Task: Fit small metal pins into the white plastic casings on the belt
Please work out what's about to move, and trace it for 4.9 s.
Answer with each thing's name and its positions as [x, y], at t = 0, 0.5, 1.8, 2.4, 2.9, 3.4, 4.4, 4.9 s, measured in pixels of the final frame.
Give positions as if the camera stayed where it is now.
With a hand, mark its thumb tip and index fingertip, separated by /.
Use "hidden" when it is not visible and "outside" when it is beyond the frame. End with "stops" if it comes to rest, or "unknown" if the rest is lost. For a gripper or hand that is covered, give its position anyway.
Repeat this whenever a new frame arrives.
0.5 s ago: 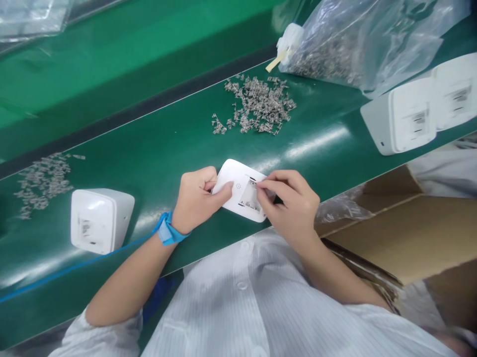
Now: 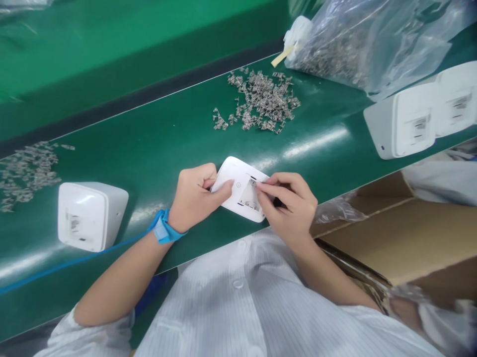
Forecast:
white plastic casing: [243, 188] [247, 189] [228, 178] [160, 213] [132, 225] [77, 249] stops
white plastic casing: [401, 121] [401, 121] [401, 121] [397, 122] [394, 123] [296, 170] [225, 204] [228, 201]
left hand: [229, 182]/[200, 189] [232, 183]/[203, 190] [209, 188]/[188, 206] [132, 231]/[89, 249] unknown
right hand: [264, 187]/[256, 189] [263, 189]/[257, 190] [237, 206]/[241, 179] [177, 242]/[159, 233] [314, 141]/[374, 107] [260, 185]/[272, 154] [230, 186]/[219, 189] [227, 200]/[216, 207]

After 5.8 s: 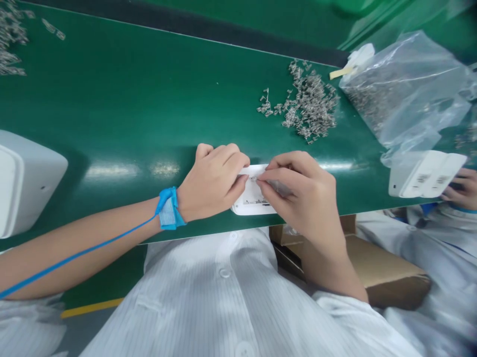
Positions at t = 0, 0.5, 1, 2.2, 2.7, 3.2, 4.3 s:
left hand: [244, 175]/[244, 173] [243, 173]/[238, 180] [243, 175]/[238, 176] [243, 176]/[240, 176] [243, 176]/[240, 178] [243, 177]/[240, 178] [244, 180]/[236, 179]
right hand: [265, 179]/[260, 183] [262, 172]/[263, 176] [272, 186]/[268, 197] unknown

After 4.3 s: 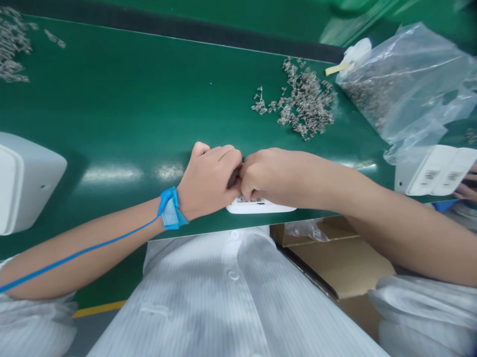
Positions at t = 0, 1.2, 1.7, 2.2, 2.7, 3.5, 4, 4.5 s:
white plastic casing: [26, 182] [2, 182] outside outside stops
white plastic casing: [259, 190] [96, 199] [44, 192] [33, 177] stops
left hand: [240, 178]/[230, 178] [46, 217]/outside outside [270, 137]/[244, 144] [256, 122]/[239, 131] [249, 125]/[242, 133] [262, 126]/[241, 140] [260, 135]/[244, 143]
right hand: [248, 190]/[266, 200] [241, 169]/[236, 169] [241, 167]/[234, 171] [229, 71]/[224, 84] [213, 76]/[206, 91] [214, 79]/[207, 98] [226, 69]/[219, 91] [225, 85]/[216, 103]

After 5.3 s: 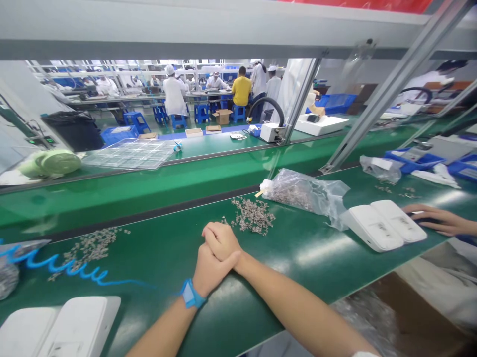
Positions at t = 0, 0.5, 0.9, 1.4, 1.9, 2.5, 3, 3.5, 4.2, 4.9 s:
left hand: [235, 251]/[229, 246] [234, 248]/[229, 251] [235, 249]/[230, 251] [235, 251]/[231, 249] [240, 255]/[230, 251] [236, 249]/[227, 249] [235, 250]/[228, 254] [236, 253]/[228, 260] [232, 241]/[226, 257] [229, 237]/[222, 253]
right hand: [206, 231]/[206, 240] [206, 233]/[204, 242] [205, 234]/[204, 244] [206, 234]/[205, 245] [205, 233]/[205, 243] [205, 232]/[213, 242] [205, 232]/[213, 242] [207, 232]/[210, 243] [230, 201]/[229, 202] [259, 189]/[261, 182]

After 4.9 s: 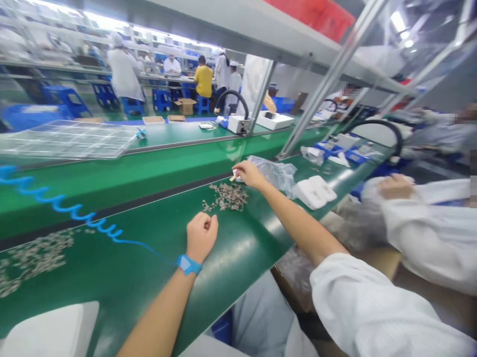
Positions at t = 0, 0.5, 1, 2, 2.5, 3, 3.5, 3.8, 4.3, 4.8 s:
white plastic casing: [309, 194] [312, 195] [249, 239] [251, 242] [248, 240] [247, 241] [248, 245] [247, 246] [252, 246] [249, 251]
left hand: [215, 217]/[210, 233] [217, 218]/[211, 233] [232, 233]/[227, 226] [236, 230]/[232, 232] [237, 232]/[232, 235] [237, 234]/[231, 236] [237, 237]/[232, 238] [235, 239]/[230, 239] [248, 252]/[248, 258] [249, 256]/[247, 264]
right hand: [234, 175]/[235, 169] [306, 192]/[307, 189] [250, 226]/[245, 229] [243, 231]/[242, 229] [248, 232]/[247, 233] [249, 232]/[247, 237] [249, 235]/[248, 241] [253, 235]/[248, 237] [255, 241]/[253, 246] [257, 253]/[256, 259]

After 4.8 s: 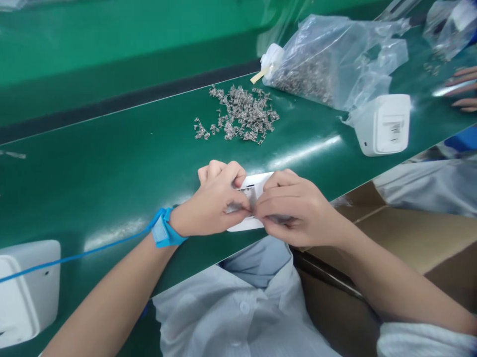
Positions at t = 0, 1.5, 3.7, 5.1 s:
white plastic casing: [252, 201] [248, 205] [214, 227] [214, 214]
left hand: [251, 209]/[246, 217] [249, 211]/[241, 212] [206, 205]/[209, 181] [185, 214]/[170, 217]
right hand: [265, 212]/[261, 223] [264, 218]/[259, 225] [8, 167]/[15, 153] [248, 147]/[246, 145]

